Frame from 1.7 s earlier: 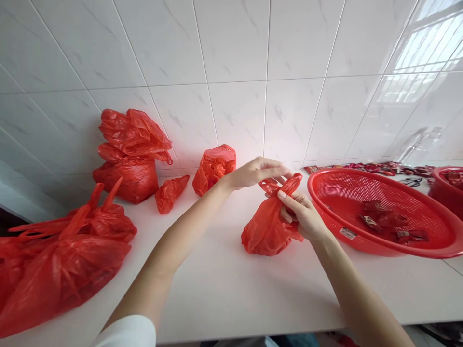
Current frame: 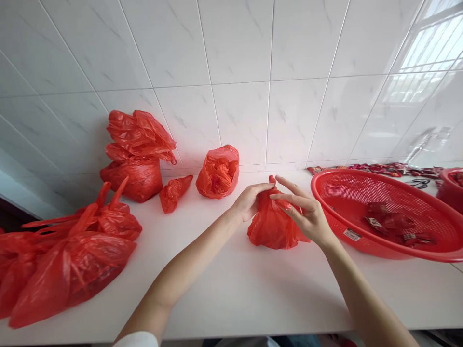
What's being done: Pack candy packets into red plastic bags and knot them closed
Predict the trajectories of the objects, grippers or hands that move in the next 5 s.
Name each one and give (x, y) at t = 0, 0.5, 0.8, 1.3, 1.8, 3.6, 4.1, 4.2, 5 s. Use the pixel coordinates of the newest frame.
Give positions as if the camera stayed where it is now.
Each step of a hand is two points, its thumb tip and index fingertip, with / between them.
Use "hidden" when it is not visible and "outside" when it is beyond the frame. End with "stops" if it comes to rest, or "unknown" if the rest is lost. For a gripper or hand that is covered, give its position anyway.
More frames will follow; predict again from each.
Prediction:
filled red plastic bag: (275, 226) (268, 225) (278, 235) (255, 249) (260, 260) (133, 205) stops
red plastic bag with loop handles: (174, 194) (174, 194) (174, 194) (174, 194) (174, 194) (182, 175) (254, 203) (270, 217) (262, 218)
left hand: (277, 183)/(274, 192) (256, 177)/(250, 186) (291, 191)/(293, 196) (275, 183)/(268, 186) (265, 223)/(276, 223) (180, 173)/(177, 167) (252, 204)/(261, 195) (255, 210)/(261, 197) (264, 174)/(275, 177)
right hand: (283, 203)/(270, 197) (298, 232)/(285, 229) (281, 192)/(283, 204) (260, 224)/(264, 235) (253, 232)/(260, 245) (295, 260)/(293, 266) (289, 215)/(281, 204) (292, 202)/(285, 198) (302, 208)/(294, 196)

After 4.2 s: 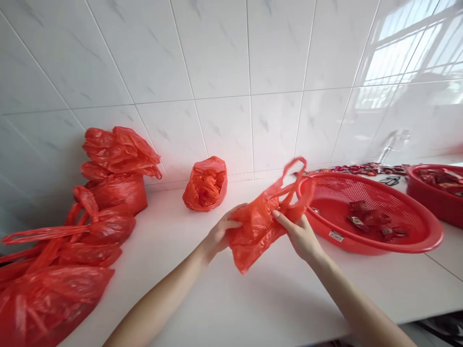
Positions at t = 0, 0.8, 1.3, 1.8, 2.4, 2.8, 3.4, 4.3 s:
red plastic bag with loop handles: (259, 227) (251, 228) (266, 234) (261, 238) (257, 241) (261, 242) (262, 237) (258, 235)
left hand: (243, 222)/(249, 207) (247, 186)/(259, 188) (251, 212)/(241, 214) (248, 246)/(250, 232) (219, 246)/(233, 236) (229, 251)/(234, 255) (233, 245)/(238, 253) (227, 244)/(238, 242)
right hand: (277, 210)/(272, 207) (288, 216)/(279, 204) (295, 222)/(278, 208) (281, 228)/(262, 225) (285, 250)/(271, 236) (288, 260)/(279, 247) (286, 233)/(281, 240) (288, 241)/(278, 235)

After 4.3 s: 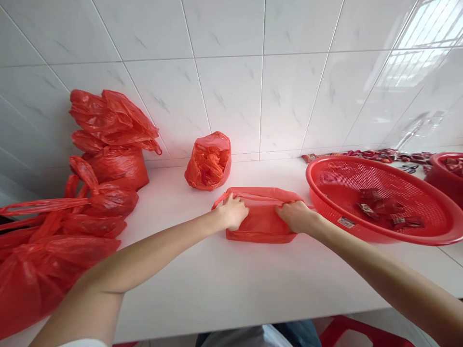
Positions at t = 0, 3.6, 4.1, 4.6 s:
bunch of red candy packets: (386, 210) (338, 188) (338, 191) (354, 158)
right hand: (292, 223)/(281, 216) (337, 193)/(333, 190) (336, 196)/(333, 193) (338, 163)/(337, 165)

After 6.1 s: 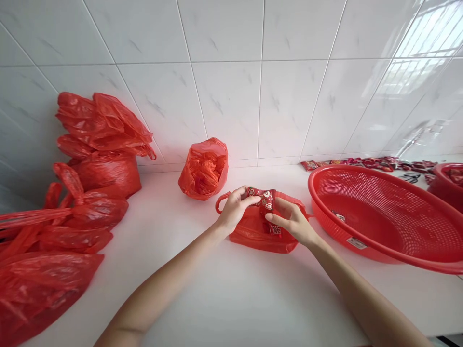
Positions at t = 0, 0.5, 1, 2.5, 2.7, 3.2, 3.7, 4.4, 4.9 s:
red plastic bag with loop handles: (260, 228) (260, 228) (260, 228) (261, 221) (262, 220) (260, 218) stops
bunch of red candy packets: (265, 204) (268, 214) (274, 216) (270, 228) (273, 226) (274, 221) (268, 219) (259, 221) (259, 223)
left hand: (262, 196)/(259, 197) (274, 208)/(273, 204) (273, 202)/(277, 207) (252, 237)/(248, 244) (250, 237)/(242, 242) (261, 230)/(275, 230) (262, 220)/(259, 229) (254, 226)/(250, 228) (254, 226)/(250, 230)
right hand: (267, 213)/(258, 200) (273, 205)/(275, 213) (281, 202)/(285, 211) (274, 239)/(272, 231) (277, 237)/(275, 232) (279, 229)/(270, 220) (276, 223)/(265, 219) (264, 221)/(276, 230) (264, 223)/(273, 233)

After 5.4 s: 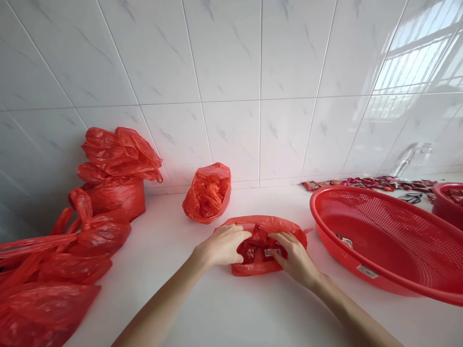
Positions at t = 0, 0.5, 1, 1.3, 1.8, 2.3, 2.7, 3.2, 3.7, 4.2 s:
red plastic bag with loop handles: (260, 246) (259, 241) (258, 243) (258, 243) (257, 242) (258, 236) (262, 236) (265, 229) (281, 221) (280, 226)
bunch of red candy packets: (259, 249) (258, 242) (258, 242) (258, 242) (258, 242) (258, 243) (254, 241) hidden hidden hidden
left hand: (238, 258)/(250, 245) (221, 252)/(238, 223) (217, 245)/(226, 224) (208, 235)/(221, 222) (211, 220)/(219, 236) (224, 212)/(236, 210) (261, 205)/(267, 183) (268, 171)/(271, 170) (227, 179)/(235, 168) (244, 217)/(235, 176)
right hand: (274, 248)/(265, 237) (283, 238)/(270, 225) (285, 234)/(290, 209) (288, 233)/(285, 218) (288, 239)/(287, 240) (291, 227)/(290, 230) (287, 218)/(285, 222) (273, 211)/(272, 182) (303, 170)/(303, 185) (296, 173)/(297, 187)

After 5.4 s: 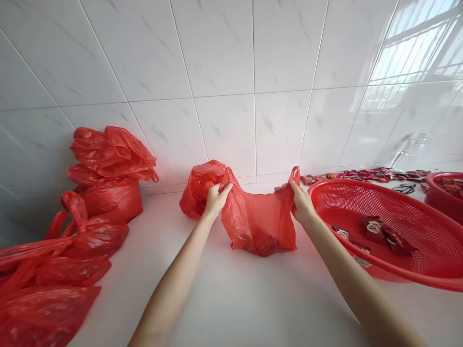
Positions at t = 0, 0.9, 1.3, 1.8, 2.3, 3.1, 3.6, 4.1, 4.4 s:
red plastic bag with loop handles: (260, 223) (267, 247) (263, 239) (258, 230) (259, 241) (265, 263) (265, 261) (263, 255) (259, 248)
left hand: (235, 183)/(223, 194) (234, 183)/(223, 194) (234, 186)/(221, 196) (228, 181)/(229, 185) (237, 192)/(235, 203) (262, 203)/(253, 224) (261, 217)/(255, 235) (258, 197)/(250, 221) (255, 194)/(249, 211)
right hand: (287, 174)/(286, 186) (281, 173)/(281, 189) (270, 189)/(272, 196) (279, 183)/(275, 192) (262, 189)/(270, 209) (268, 221)/(261, 223) (271, 218)/(262, 216) (270, 213)/(257, 202) (266, 210)/(255, 212)

